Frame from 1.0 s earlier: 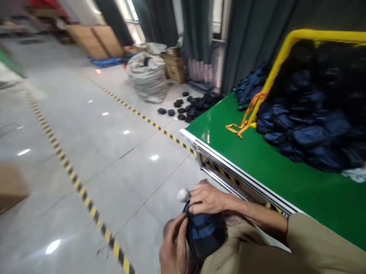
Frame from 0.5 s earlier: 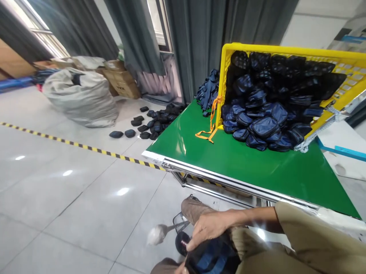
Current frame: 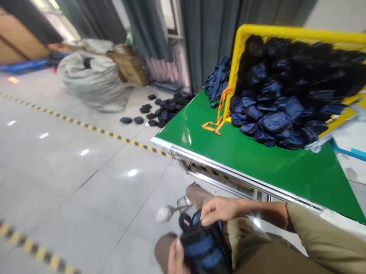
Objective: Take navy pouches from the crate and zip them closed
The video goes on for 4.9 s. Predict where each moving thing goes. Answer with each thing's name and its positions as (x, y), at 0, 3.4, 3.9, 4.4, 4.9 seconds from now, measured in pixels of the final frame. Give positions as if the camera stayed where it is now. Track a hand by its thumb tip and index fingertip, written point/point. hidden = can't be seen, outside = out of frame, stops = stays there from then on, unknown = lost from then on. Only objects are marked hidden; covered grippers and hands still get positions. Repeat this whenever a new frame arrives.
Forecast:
navy and black zip pouch: (205, 246) (132, 142) stops
navy and black zip pouch: hidden (205, 192) (202, 202) (176, 223) (170, 204)
left hand: (179, 238)/(182, 233) (195, 201)/(201, 205) (196, 220)/(200, 227) (154, 241)/(157, 236) (149, 208)/(163, 211)
right hand: (202, 226)/(203, 224) (214, 196)/(216, 197) (210, 183)/(215, 191) (179, 254)/(187, 249) (172, 189)/(181, 194)

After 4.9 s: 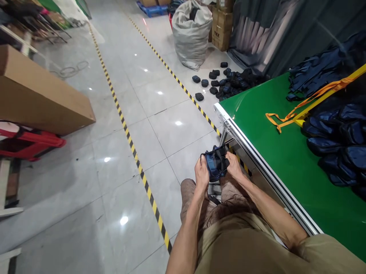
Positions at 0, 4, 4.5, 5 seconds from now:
navy and black zip pouch: (216, 164) (213, 167) (213, 169) (213, 181)
left hand: (203, 156)/(207, 164) (211, 169)/(208, 179) unknown

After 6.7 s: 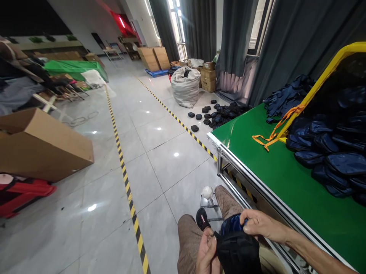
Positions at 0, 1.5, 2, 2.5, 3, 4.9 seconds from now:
navy and black zip pouch: (237, 247) (237, 192) hidden hidden hidden hidden
navy and black zip pouch: hidden hidden (326, 171) (296, 167) (246, 205) (209, 191)
right hand: (242, 227)/(242, 226) (245, 175)/(238, 173) (327, 176)/(334, 169) (308, 175)/(303, 172) (263, 209)/(257, 208) (213, 177)/(214, 176)

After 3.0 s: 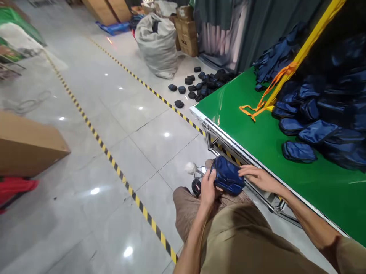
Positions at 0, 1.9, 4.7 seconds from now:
navy and black zip pouch: (228, 175) (190, 168) (192, 177)
left hand: (216, 168)/(217, 173) (178, 169)/(184, 173) (176, 189)/(178, 184)
right hand: (243, 177)/(238, 176) (192, 153)/(194, 153) (196, 155)/(202, 163)

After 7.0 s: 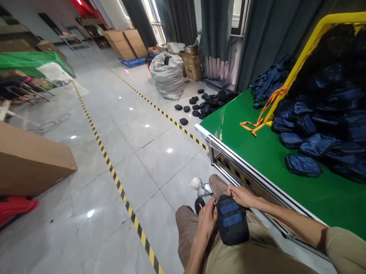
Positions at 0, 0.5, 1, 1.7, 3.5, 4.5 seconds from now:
navy and black zip pouch: (232, 220) (246, 93) hidden hidden hidden hidden
navy and black zip pouch: (303, 165) (303, 165) (297, 166) (245, 170) (195, 180) (198, 183)
left hand: (220, 205)/(219, 205) (207, 204)/(203, 205) unknown
right hand: (231, 198)/(231, 197) (271, 138)/(272, 132) (281, 160)/(281, 161) (249, 176)/(242, 171) (194, 161)/(202, 171) (199, 159)/(206, 170)

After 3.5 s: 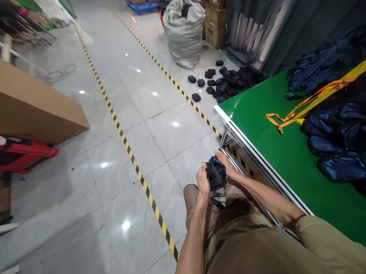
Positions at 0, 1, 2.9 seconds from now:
navy and black zip pouch: (216, 173) (217, 174) (222, 208)
left hand: (205, 161)/(209, 172) (206, 167)/(210, 176) (186, 189)/(190, 180)
right hand: (215, 150)/(221, 161) (220, 149)/(224, 161) (220, 174)/(227, 180)

